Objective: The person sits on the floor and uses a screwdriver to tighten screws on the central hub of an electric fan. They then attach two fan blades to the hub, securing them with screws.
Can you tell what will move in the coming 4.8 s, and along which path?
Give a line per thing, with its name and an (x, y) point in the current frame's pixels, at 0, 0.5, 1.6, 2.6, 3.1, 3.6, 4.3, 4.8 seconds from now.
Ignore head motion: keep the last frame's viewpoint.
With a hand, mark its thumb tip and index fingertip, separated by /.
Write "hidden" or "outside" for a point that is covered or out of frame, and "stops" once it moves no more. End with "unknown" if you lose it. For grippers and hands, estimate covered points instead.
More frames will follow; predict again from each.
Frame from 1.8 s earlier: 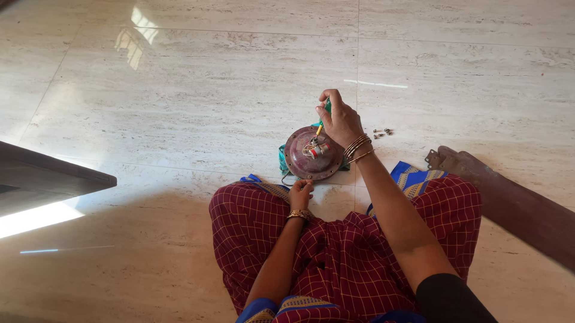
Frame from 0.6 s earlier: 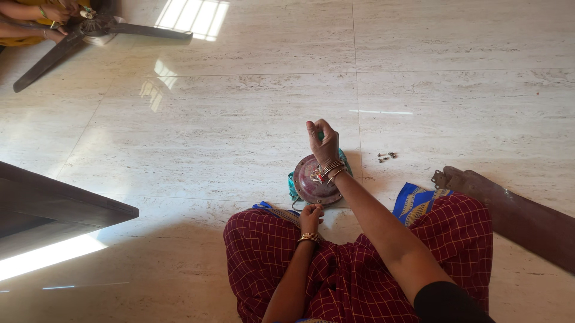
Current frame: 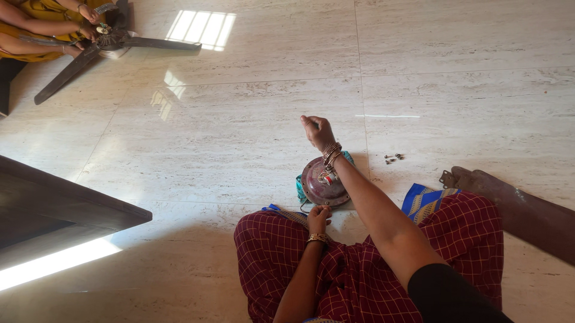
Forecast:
right hand: (303, 117)/(300, 127) (351, 117)/(351, 136) (321, 118)/(323, 132) (344, 123)/(345, 140) (350, 116)/(353, 134) (333, 120)/(337, 136) (329, 139)/(326, 127) (324, 148)/(325, 141)

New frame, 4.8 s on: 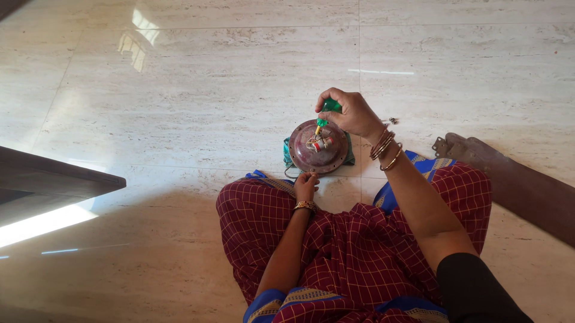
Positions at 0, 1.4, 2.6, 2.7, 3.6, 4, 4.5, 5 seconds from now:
green-handled screwdriver with yellow shaft: (323, 122) (306, 164) (362, 131) (362, 132) (372, 143) (356, 138) (349, 137) (355, 142)
right hand: (318, 115)/(319, 107) (293, 187)/(292, 183) (380, 118)/(383, 117) (380, 119)/(382, 119) (395, 136)/(395, 139) (376, 128)/(379, 128) (369, 129)/(371, 128) (376, 135)/(378, 135)

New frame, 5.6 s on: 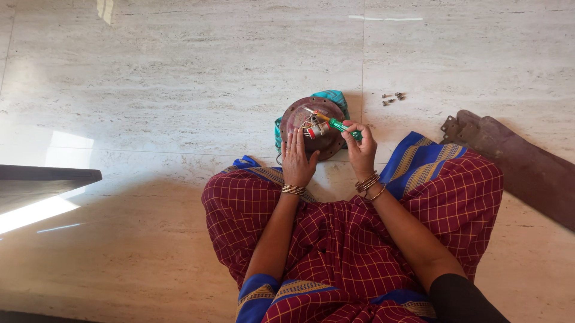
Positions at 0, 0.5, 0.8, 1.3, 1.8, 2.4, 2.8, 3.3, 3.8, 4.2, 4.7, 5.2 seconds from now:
green-handled screwdriver with yellow shaft: (333, 123) (344, 123) (353, 135) (319, 174) (301, 170) (302, 173) (298, 176) (296, 187) (315, 175) (303, 153) (297, 147) (300, 153)
left hand: (318, 152)/(299, 128) (310, 151)/(290, 131) (295, 152)/(278, 136) (279, 152)/(273, 141) (281, 152)/(276, 142) (285, 153)/(280, 143) (281, 152)/(276, 143) (282, 154)/(278, 145) (296, 158)/(292, 140) (300, 159)/(296, 136) (296, 158)/(296, 134) (302, 154)/(299, 131)
right hand: (344, 131)/(348, 129) (351, 134)/(356, 132) (362, 144)/(368, 140) (328, 197)/(331, 194) (308, 200)/(306, 200) (299, 202)/(294, 194) (290, 205)/(288, 199) (287, 225)/(285, 212) (319, 189)/(323, 177) (309, 162)/(315, 149) (299, 149)/(304, 135) (296, 161)/(297, 146)

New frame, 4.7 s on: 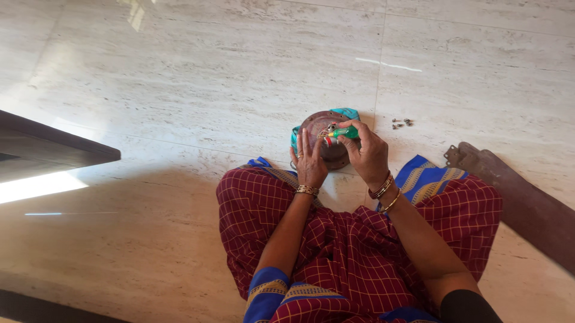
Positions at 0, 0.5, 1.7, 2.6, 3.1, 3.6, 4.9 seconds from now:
green-handled screwdriver with yellow shaft: (337, 133) (334, 142) (338, 135) (336, 145) (365, 127) (371, 126) (370, 134)
right hand: (338, 135)/(345, 122) (329, 150)/(334, 135) (341, 144)/(345, 131) (342, 162)/(339, 152) (380, 126)/(388, 116) (395, 120)/(399, 114) (393, 129)/(393, 128)

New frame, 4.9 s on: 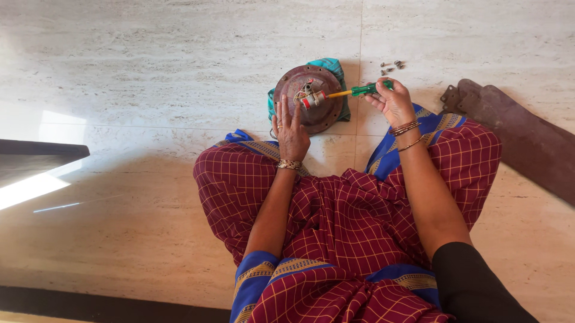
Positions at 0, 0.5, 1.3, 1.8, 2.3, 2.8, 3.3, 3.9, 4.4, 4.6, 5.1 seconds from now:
green-handled screwdriver with yellow shaft: (354, 92) (346, 105) (361, 106) (349, 103) (344, 100) (342, 101) (351, 98) (341, 122) (309, 155) (305, 153) (307, 137)
left hand: (299, 128)/(298, 101) (299, 126)/(300, 107) (301, 132)/(298, 104) (304, 133)/(296, 103) (304, 132)/(298, 102) (304, 131)/(297, 101) (303, 131)/(296, 101) (287, 126)/(275, 108) (290, 126)/(279, 110) stops
right hand: (378, 83)/(379, 82) (370, 99)/(371, 100) (385, 109)/(389, 106) (372, 106)/(377, 102) (369, 94)/(369, 92) (366, 95)/(364, 92) (376, 94)/(376, 94) (351, 138)/(358, 129) (308, 184)/(305, 182) (303, 185)/(298, 180) (307, 164)/(303, 157)

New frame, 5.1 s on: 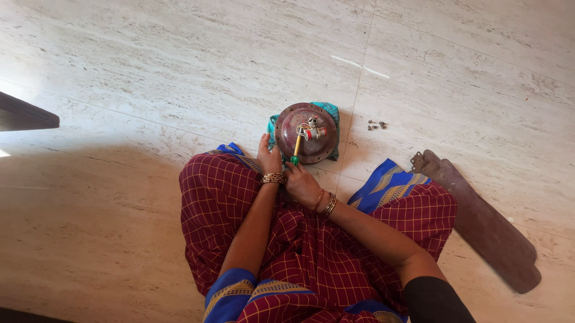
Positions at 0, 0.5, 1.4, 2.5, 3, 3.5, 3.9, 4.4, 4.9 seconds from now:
green-handled screwdriver with yellow shaft: (295, 158) (312, 168) (326, 127) (340, 130) (353, 125) (355, 131) (352, 133) (342, 154) (336, 168)
left hand: (274, 145)/(267, 133) (273, 145)/(267, 133) (272, 146)/(268, 134) (269, 147)/(266, 135) (273, 146)/(271, 133) (295, 145)/(294, 129) (312, 141)/(306, 129) (304, 135)/(303, 133) (301, 137)/(302, 130)
right hand: (289, 184)/(286, 177) (303, 191)/(296, 187) (331, 130)/(336, 120) (347, 137)/(355, 128) (367, 127)/(376, 120) (375, 132)/(382, 126) (375, 135)/(381, 130) (353, 169)/(362, 164) (339, 186)/(343, 172)

